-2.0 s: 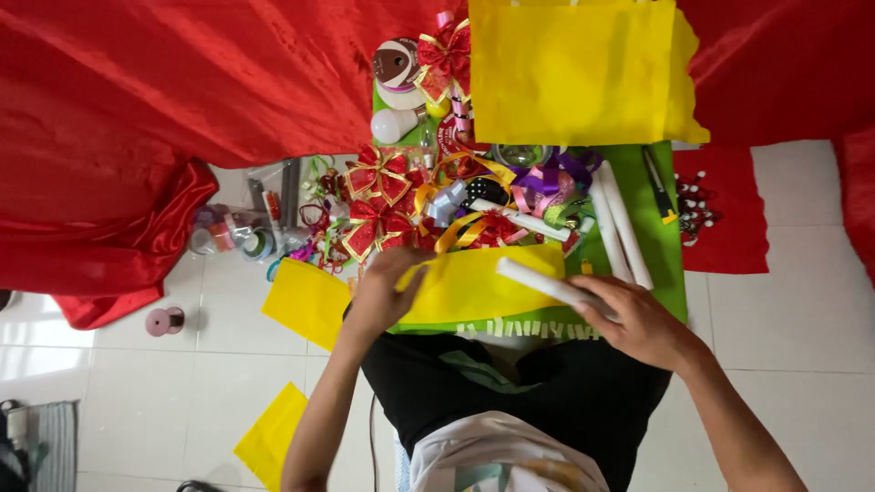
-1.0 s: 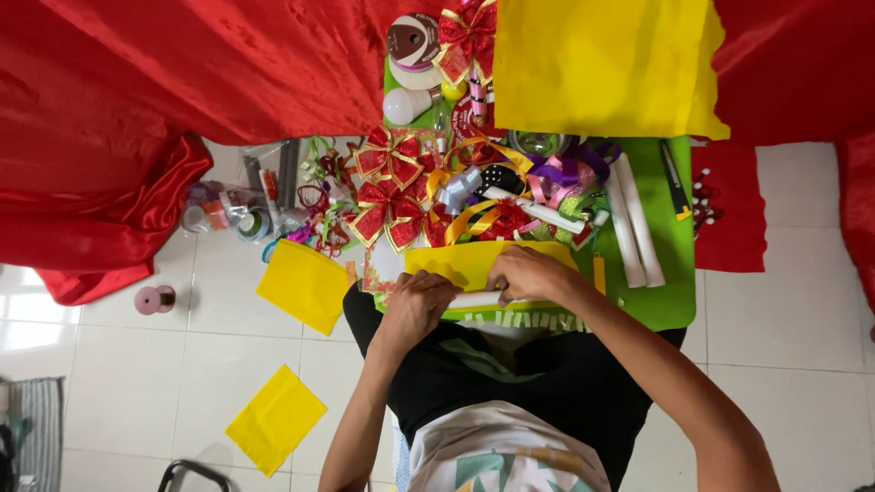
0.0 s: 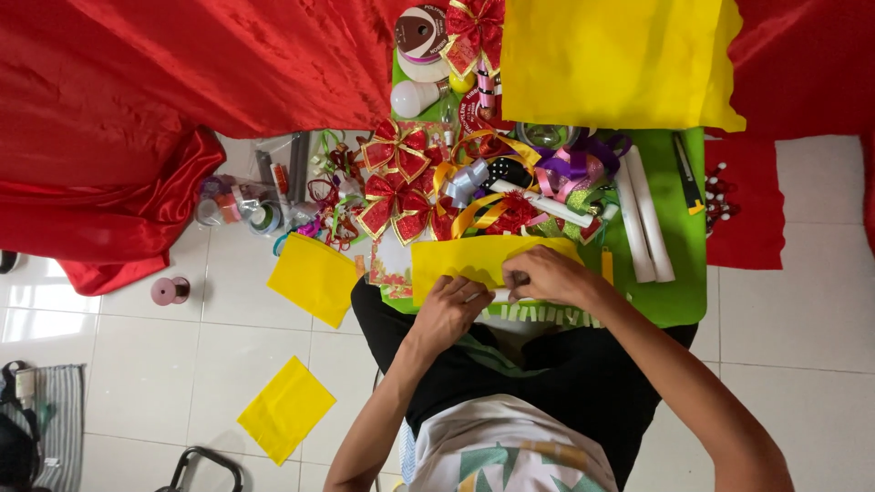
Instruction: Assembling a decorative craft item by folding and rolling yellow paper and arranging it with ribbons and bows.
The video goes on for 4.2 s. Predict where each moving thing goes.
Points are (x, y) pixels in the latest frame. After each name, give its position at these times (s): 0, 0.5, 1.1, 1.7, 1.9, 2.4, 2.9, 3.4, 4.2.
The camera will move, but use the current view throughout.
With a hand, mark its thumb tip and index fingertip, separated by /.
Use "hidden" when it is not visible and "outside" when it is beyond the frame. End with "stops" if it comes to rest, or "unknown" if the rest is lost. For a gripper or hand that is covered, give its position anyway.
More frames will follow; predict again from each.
right hand: (508, 299)/(511, 291) (538, 302)/(526, 297) (536, 300)/(526, 286) (538, 300)/(533, 296) (535, 302)/(537, 301) (533, 298)/(539, 302) (527, 299)/(533, 301) (530, 293)/(526, 288) (519, 293)/(522, 283)

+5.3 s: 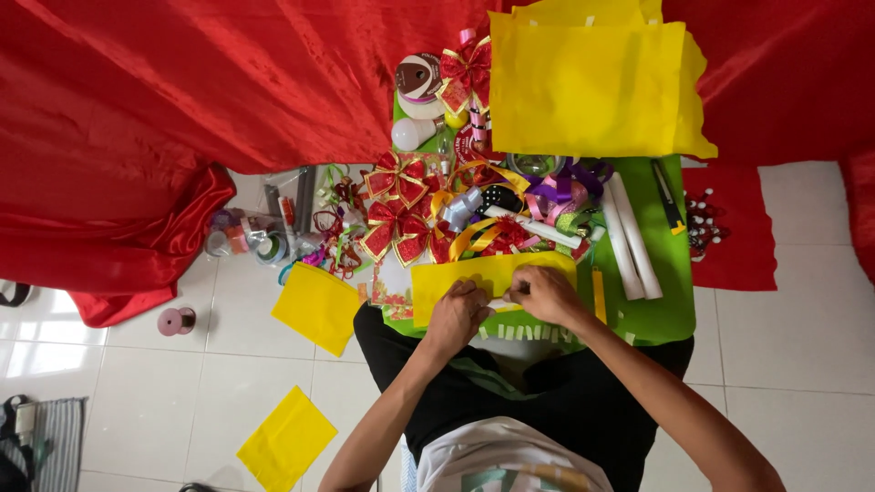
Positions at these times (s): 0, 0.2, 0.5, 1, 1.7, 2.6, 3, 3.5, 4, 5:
left hand: (489, 310)/(484, 308) (489, 312)/(485, 307) (490, 311)/(484, 309) (491, 311)/(484, 308) (498, 328)/(503, 308) (490, 301)/(490, 298) (490, 309)/(491, 298) (488, 280)/(487, 273) (500, 271)/(495, 265) (495, 281)/(496, 276)

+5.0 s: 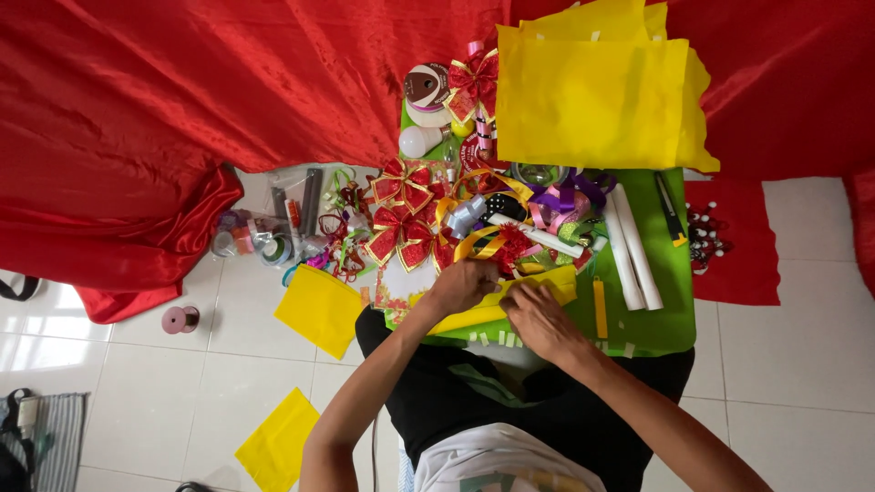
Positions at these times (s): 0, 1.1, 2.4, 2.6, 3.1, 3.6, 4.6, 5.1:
left hand: (497, 287)/(499, 282) (496, 295)/(496, 287) (499, 310)/(502, 309) (493, 312)/(495, 309) (483, 315)/(488, 312) (488, 311)/(487, 306) (482, 314)/(486, 306) (482, 317)/(483, 306)
right hand: (506, 309)/(510, 308) (514, 309)/(511, 309) (523, 306)/(527, 301) stops

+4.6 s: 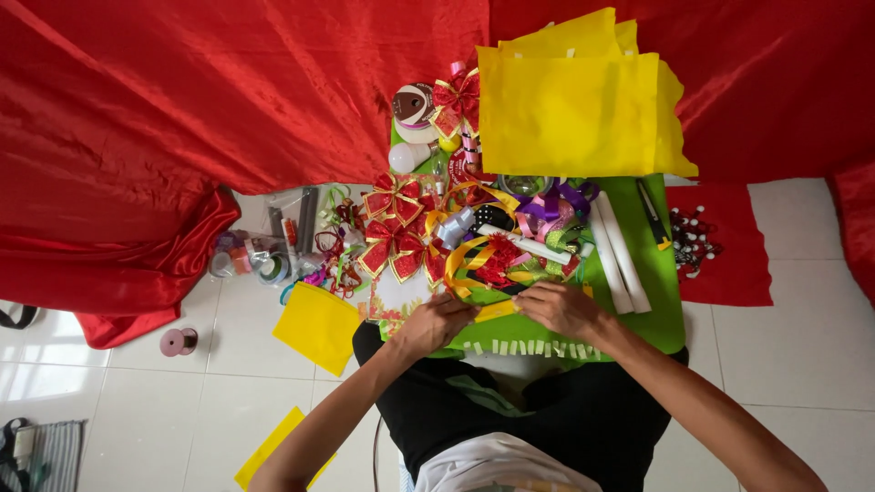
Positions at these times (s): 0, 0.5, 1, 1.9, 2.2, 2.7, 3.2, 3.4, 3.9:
right hand: (521, 312)/(519, 309) (521, 310)/(523, 311) (530, 311)/(523, 309) (529, 312)/(520, 315) (528, 311)/(518, 314) (506, 320)/(492, 307) (505, 318)/(501, 313) stops

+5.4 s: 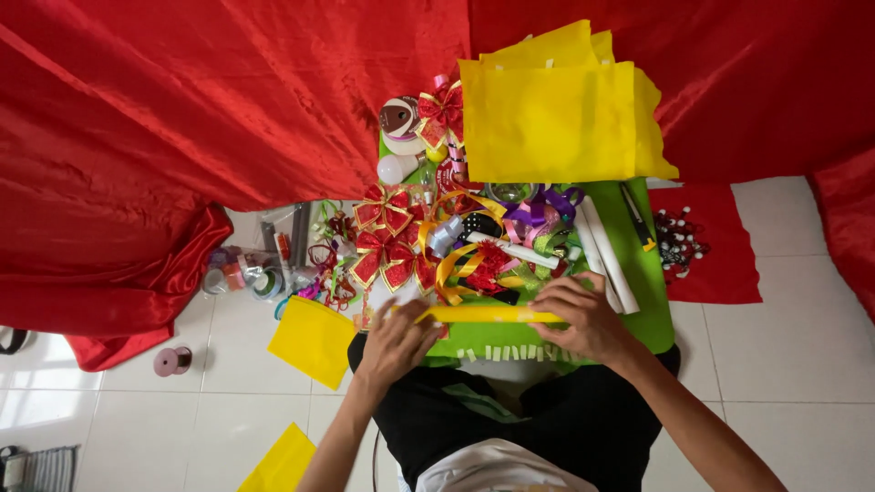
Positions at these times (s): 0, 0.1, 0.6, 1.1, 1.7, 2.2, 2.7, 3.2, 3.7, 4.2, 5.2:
yellow paper sheet: (485, 314) (484, 308) (485, 320) (474, 321) (469, 335) (469, 345) (469, 343) (455, 345) (448, 347) (445, 354) (464, 363)
left hand: (441, 328)/(434, 318) (417, 333)/(404, 332) (484, 328)/(479, 305) (461, 325)/(461, 306) (476, 334)/(479, 324) (491, 358)/(497, 330) (490, 347)/(498, 323) (484, 338)/(486, 328) (483, 342)/(486, 332) (486, 346)/(487, 337) (484, 361)/(483, 342)
right hand: (537, 319)/(532, 313) (540, 328)/(540, 306) (534, 348)/(538, 328) (538, 350)/(540, 328) (534, 364)/(539, 342) (546, 365)/(551, 344) (541, 367)/(543, 347) (562, 351)/(565, 338) (560, 358)/(550, 344) (551, 352)/(554, 343) (584, 350)/(579, 339)

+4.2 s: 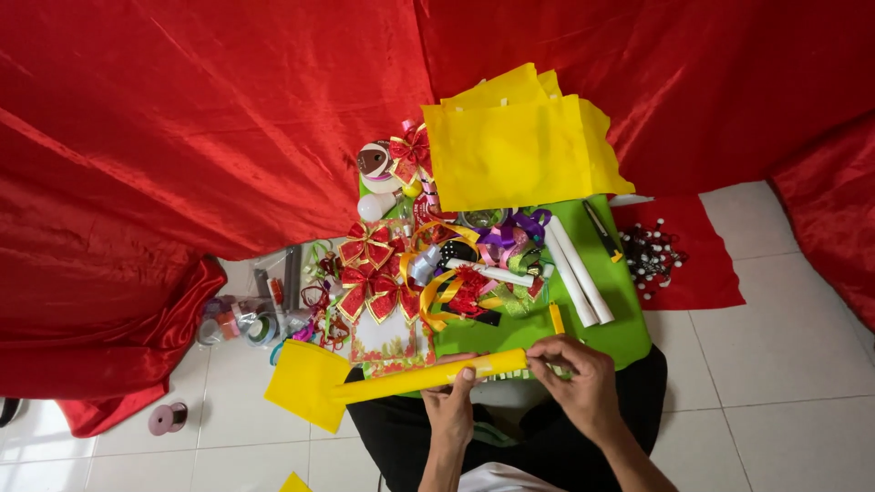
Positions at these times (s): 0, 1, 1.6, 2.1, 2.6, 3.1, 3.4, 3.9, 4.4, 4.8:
yellow paper sheet: (429, 377) (447, 383) (438, 395) (431, 392) (454, 364) (446, 367) (440, 369) stops
left hand: (470, 367)/(471, 358) (467, 381)/(466, 363) (476, 388)/(473, 370) (476, 387)/(474, 366) (373, 403)/(417, 342) (371, 380)/(401, 374) (368, 377)/(387, 380) (358, 378)/(375, 381) (361, 371)/(372, 374) (360, 357)/(376, 365)
right hand: (528, 364)/(529, 355) (555, 359)/(550, 349) (528, 375)/(531, 362) (527, 376)/(524, 371) (550, 355)/(549, 351) (538, 364)/(540, 360) (531, 369)/(525, 365) (522, 382)/(531, 368) (530, 379)/(518, 370) (522, 385)/(514, 369)

